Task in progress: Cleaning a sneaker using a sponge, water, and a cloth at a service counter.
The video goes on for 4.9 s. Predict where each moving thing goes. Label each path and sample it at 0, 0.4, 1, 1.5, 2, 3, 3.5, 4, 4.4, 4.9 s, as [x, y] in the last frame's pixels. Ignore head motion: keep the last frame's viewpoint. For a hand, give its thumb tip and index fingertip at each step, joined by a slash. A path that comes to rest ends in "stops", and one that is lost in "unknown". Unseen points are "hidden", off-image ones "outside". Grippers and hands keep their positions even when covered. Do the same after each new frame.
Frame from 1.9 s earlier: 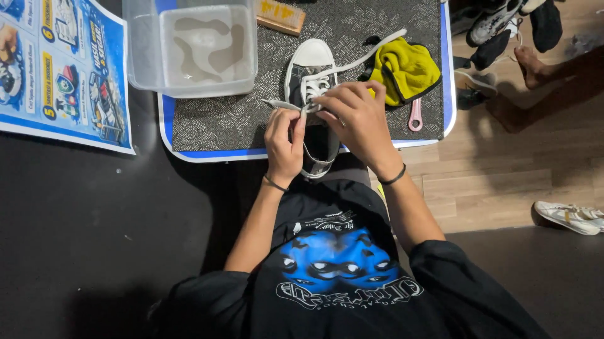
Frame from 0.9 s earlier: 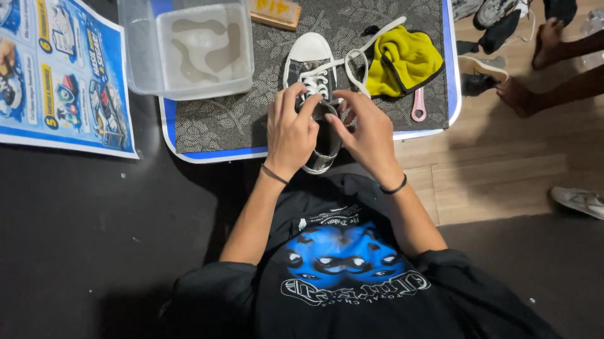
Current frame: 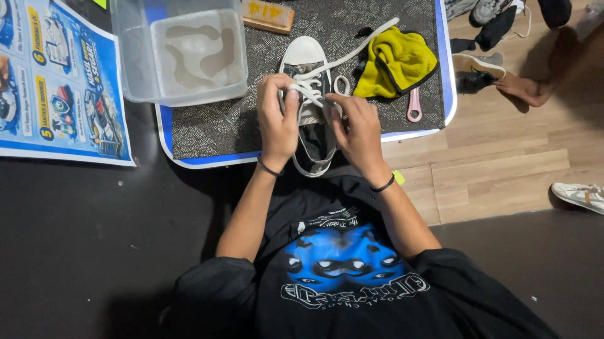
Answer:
white shoelace: [311, 87] [313, 85] [306, 88] [293, 96] [312, 88] [317, 81] [317, 81] [316, 84] [319, 88] [328, 85]
left hand: [291, 88]/[295, 92] [309, 105]/[290, 84] [311, 105]/[309, 105] [273, 91]/[294, 93] [287, 116]/[293, 105] [298, 113]/[296, 116] [289, 113]/[290, 118] stops
right hand: [332, 110]/[326, 96] [321, 97]/[322, 96] [265, 134]/[258, 130] [320, 113]/[316, 100] [360, 73]/[362, 71] [309, 114]/[306, 105] [322, 112]/[324, 108] [338, 107]/[337, 110] [361, 108]/[358, 107] [392, 108]/[384, 125]

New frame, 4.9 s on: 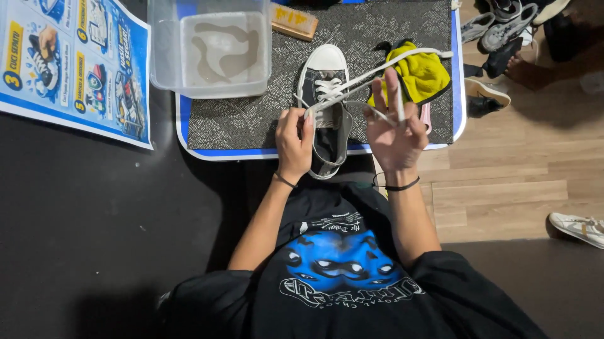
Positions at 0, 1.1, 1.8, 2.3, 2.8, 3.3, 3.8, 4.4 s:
white shoelace: [349, 89] [357, 102] [353, 83] [344, 85] [335, 89] [340, 87] stops
left hand: [308, 115]/[308, 119] [309, 114]/[308, 101] [323, 112]/[329, 98] [320, 103]/[318, 96] [316, 103]/[320, 98] [325, 112]/[332, 104] [322, 94]/[320, 99] [344, 112]/[327, 101]
right hand: [410, 116]/[400, 131] [400, 102]/[393, 113] [375, 73]/[385, 85] [327, 111]/[340, 87] [348, 110]/[349, 86] [351, 109]/[350, 89] [346, 109]/[339, 97] [336, 79]/[338, 81]

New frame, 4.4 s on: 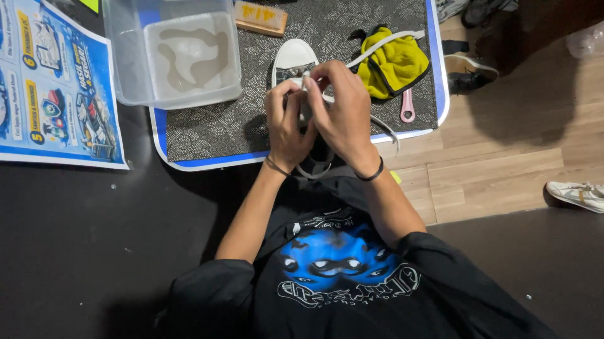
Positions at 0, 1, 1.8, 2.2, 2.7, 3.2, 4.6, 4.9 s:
white shoelace: [311, 85] [299, 89] [310, 89] [309, 84] [332, 72] [323, 82] [318, 83] [315, 83]
left hand: [321, 112]/[304, 101] [253, 86]/[285, 91] [314, 115]/[310, 92] [308, 113]/[306, 93] [271, 95]/[270, 68] [308, 120]/[294, 115] [286, 114]/[285, 117] [286, 114]/[285, 118]
right hand: [308, 80]/[309, 82] [313, 100]/[308, 94] [312, 89]/[302, 93] [314, 93]/[304, 88] [394, 44]/[396, 24] [316, 105]/[310, 92] [302, 106]/[306, 107] [314, 99]/[316, 101]

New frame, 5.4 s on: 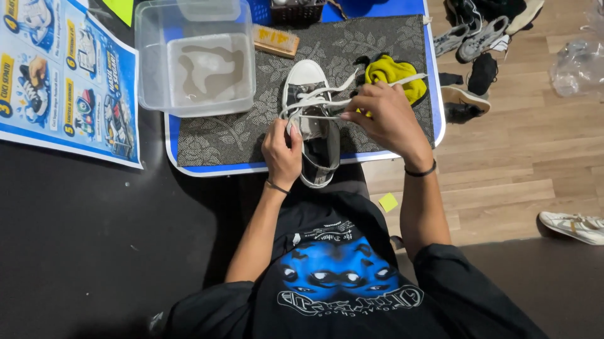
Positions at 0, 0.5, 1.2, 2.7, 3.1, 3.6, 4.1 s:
white shoelace: [330, 104] [337, 104] [374, 92] [346, 99] [327, 92] [349, 83] [313, 97]
left hand: [293, 125]/[291, 130] [292, 126]/[291, 131] [290, 127]/[289, 134] [316, 126]/[317, 112] [312, 97]/[309, 99] [325, 109]/[315, 104] [298, 86]/[307, 91]
right hand: [347, 110]/[351, 113] [391, 82]/[387, 90] [480, 34]/[482, 25] [333, 113]/[329, 102] [323, 113]/[321, 101] [310, 91]/[307, 84] [323, 106]/[319, 87]

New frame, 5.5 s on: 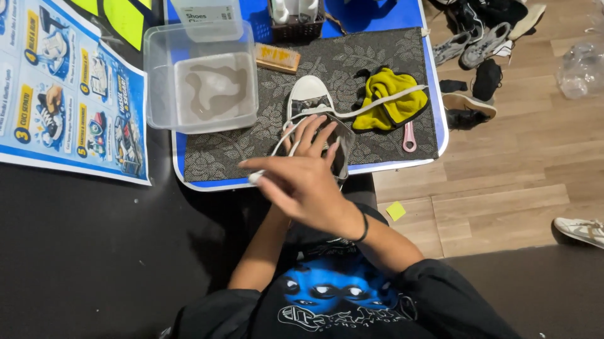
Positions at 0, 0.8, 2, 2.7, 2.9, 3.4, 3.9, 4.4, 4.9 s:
white shoelace: [307, 116] [293, 118] [303, 114] [310, 113] [312, 112] [308, 113] stops
left hand: [337, 145]/[334, 127] [325, 153]/[309, 134] [301, 139]/[296, 143] stops
right hand: [260, 183]/[244, 163] [327, 125]/[319, 118] [320, 136]/[324, 138] [337, 146]/[340, 143] [339, 149]/[337, 146] [326, 151]/[327, 154] [339, 166]/[338, 170] [341, 183]/[334, 187] [362, 201]/[350, 209]

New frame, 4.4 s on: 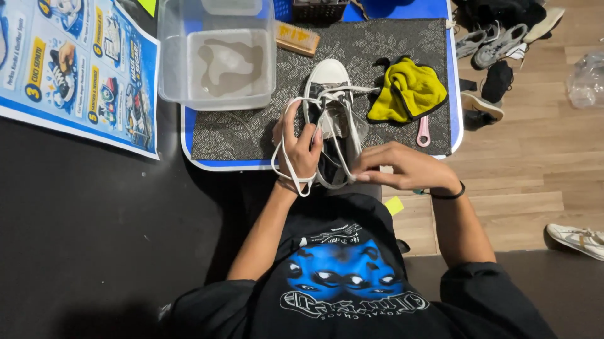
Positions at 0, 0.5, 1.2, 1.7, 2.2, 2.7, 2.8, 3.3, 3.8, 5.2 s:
white shoelace: [330, 99] [330, 100] [321, 103] [328, 105] [359, 122] [308, 119] [310, 118] [308, 122] [330, 102] [335, 101]
left hand: [316, 130]/[312, 130] [316, 130]/[311, 131] [319, 129]/[313, 134] [316, 129]/[311, 133] [318, 130]/[315, 126] [332, 120]/[346, 101] [332, 121]/[346, 99] [335, 113]/[333, 107] [331, 102]/[331, 103] [344, 108]/[342, 100]
right hand: [356, 175]/[348, 179] [379, 195]/[365, 203] [332, 123]/[333, 118] [381, 143]/[384, 145] [403, 88]/[428, 59] [348, 123]/[354, 105] [355, 118]/[355, 103] [359, 117]/[351, 96] [341, 108]/[340, 104] [348, 82]/[339, 76]

